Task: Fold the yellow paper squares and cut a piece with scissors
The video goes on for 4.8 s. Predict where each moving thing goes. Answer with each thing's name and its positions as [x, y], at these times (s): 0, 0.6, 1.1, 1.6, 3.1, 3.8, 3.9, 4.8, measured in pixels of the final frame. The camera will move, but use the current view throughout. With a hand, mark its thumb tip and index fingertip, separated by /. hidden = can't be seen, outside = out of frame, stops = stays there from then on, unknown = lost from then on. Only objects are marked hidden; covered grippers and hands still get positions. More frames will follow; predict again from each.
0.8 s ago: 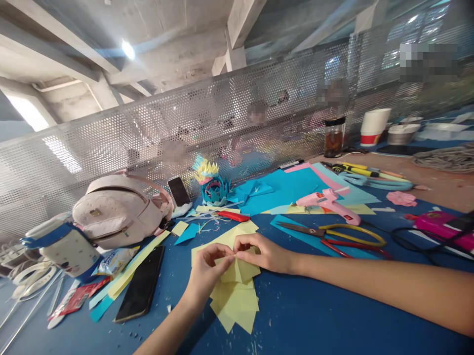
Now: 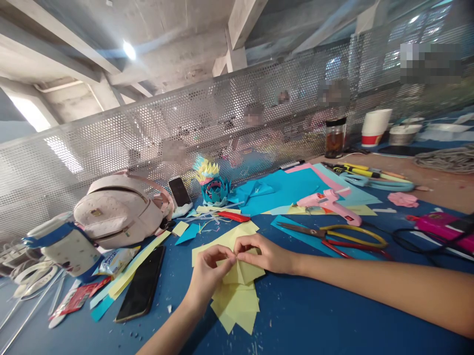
small yellow paper piece: [238, 268] [237, 265] [235, 261] [233, 258] [218, 267] [220, 274] [220, 275] hidden
folded yellow paper rectangle: hidden hidden hidden hidden [250, 248] [250, 254] [248, 254] [233, 237]
left hand: [238, 258]/[236, 258] [236, 258]/[232, 256] [235, 258]/[230, 258] [230, 252]/[223, 261] [218, 248]/[222, 254] [225, 257]/[234, 258] [227, 258]/[237, 258] [217, 244]/[224, 237]
right hand: [238, 256]/[238, 260] [236, 253]/[237, 254] [235, 249]/[239, 249] [236, 249]/[242, 250] [242, 236]/[237, 240] [246, 241]/[236, 230] [245, 248]/[235, 231] [240, 236]/[232, 227]

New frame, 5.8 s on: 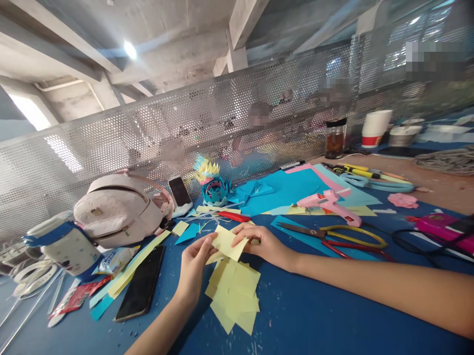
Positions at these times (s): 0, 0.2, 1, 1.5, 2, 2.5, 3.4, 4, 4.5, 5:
folded yellow paper rectangle: [230, 244] [229, 246] [231, 250] [233, 256] [233, 257] [234, 258] [235, 259] [232, 254] [231, 251] [226, 246]
left hand: [211, 238]/[218, 234] [217, 241]/[222, 238] [232, 253]/[227, 251] [234, 255]/[233, 257] [235, 256]/[235, 254] [234, 255]/[233, 255] [236, 258]/[232, 260] [233, 253]/[228, 257] [228, 251]/[225, 254] [223, 247]/[219, 253]
right hand: [237, 247]/[232, 248] [236, 254]/[236, 255] [236, 245]/[239, 246] [236, 250]/[242, 247] [236, 252]/[243, 247] [235, 248]/[245, 248] [236, 247]/[236, 239] [237, 246]/[233, 230] stops

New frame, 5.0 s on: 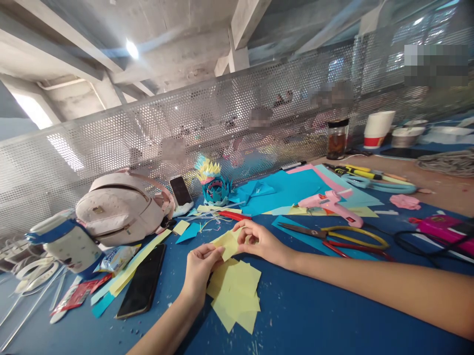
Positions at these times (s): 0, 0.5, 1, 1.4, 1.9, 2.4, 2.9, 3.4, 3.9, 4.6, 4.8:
folded yellow paper rectangle: [227, 246] [232, 251] [236, 257] [236, 257] [234, 260] [237, 262] [237, 264] [237, 266] [237, 266] [236, 257] [234, 255]
left hand: [224, 246]/[220, 253] [233, 251]/[229, 254] [235, 255]/[233, 259] [234, 256]/[234, 259] [234, 257]/[231, 254] [228, 249]/[224, 256] [234, 253]/[230, 248] [234, 255]/[234, 255] [234, 257]/[234, 256] [230, 252]/[228, 254] [228, 251]/[225, 256]
right hand: [237, 247]/[234, 233] [237, 248]/[235, 237] [239, 243]/[235, 228] [239, 241]/[235, 229] [239, 247]/[237, 247] [238, 249]/[241, 250] [237, 249]/[236, 251] [238, 254]/[236, 255] [237, 255]/[237, 256] [237, 243]/[240, 247] [236, 246]/[243, 248]

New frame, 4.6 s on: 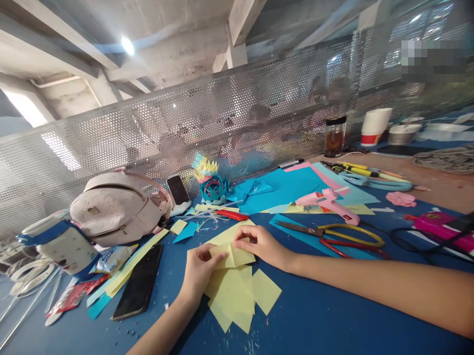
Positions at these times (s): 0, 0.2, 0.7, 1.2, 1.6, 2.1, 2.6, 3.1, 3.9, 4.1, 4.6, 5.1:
folded yellow paper rectangle: [233, 256] [231, 254] [231, 253] [227, 243] [228, 241] [229, 246] [230, 239] [272, 304] hidden hidden hidden hidden
left hand: [226, 251]/[225, 253] [225, 250]/[222, 256] [225, 250]/[221, 256] [224, 247]/[223, 252] [218, 245]/[217, 245] [227, 250]/[232, 248] [216, 243]/[224, 240] [208, 239]/[215, 239] [205, 268]/[218, 265] [195, 251]/[201, 251] [210, 251]/[222, 239] [216, 252]/[219, 238]
right hand: [234, 242]/[236, 246] [232, 245]/[240, 247] [233, 243]/[240, 244] [234, 244]/[234, 242] [236, 236]/[235, 235] [234, 245]/[230, 238] [233, 235]/[235, 234] [272, 295]/[262, 284] [242, 277]/[237, 266] [241, 276]/[233, 263] [245, 250]/[242, 236] [247, 243]/[242, 233]

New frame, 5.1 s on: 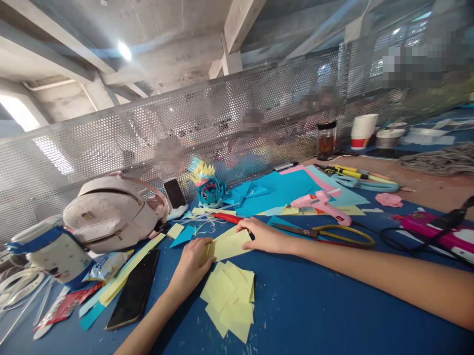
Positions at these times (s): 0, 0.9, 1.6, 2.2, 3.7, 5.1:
left hand: [213, 256]/[216, 241] [225, 249]/[229, 249] [219, 247]/[222, 243] [220, 248]/[224, 241] [221, 253]/[226, 249] [217, 250]/[221, 246]
right hand: [244, 246]/[239, 235] [229, 263]/[223, 258] [232, 244]/[227, 240] [232, 244]/[228, 239] [236, 234]/[238, 236] [234, 239]/[241, 241]

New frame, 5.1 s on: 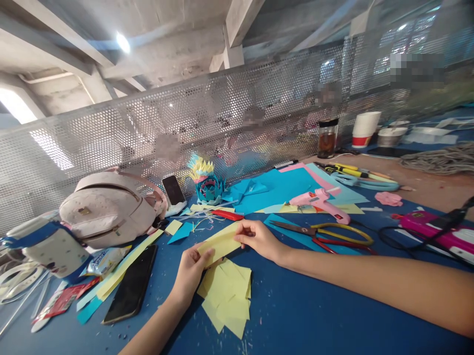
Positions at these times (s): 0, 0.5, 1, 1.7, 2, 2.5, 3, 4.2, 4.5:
long yellow paper strip: [221, 244] [222, 245] [217, 244] [218, 244] [226, 263] [227, 267] [227, 268] [228, 272] [229, 273]
left hand: [214, 247]/[219, 243] [216, 247]/[219, 241] [211, 245]/[206, 244] [211, 243]/[213, 226] [223, 249]/[220, 251] [223, 250]/[223, 253] [224, 250]/[223, 253] [222, 255]/[221, 262] [220, 259]/[221, 267]
right hand: [232, 236]/[238, 238] [233, 234]/[243, 241] [235, 233]/[228, 230] [229, 242]/[227, 243] [225, 249]/[227, 256] [227, 250]/[230, 258] [227, 250]/[229, 259] [226, 255]/[228, 261] [226, 255]/[228, 262]

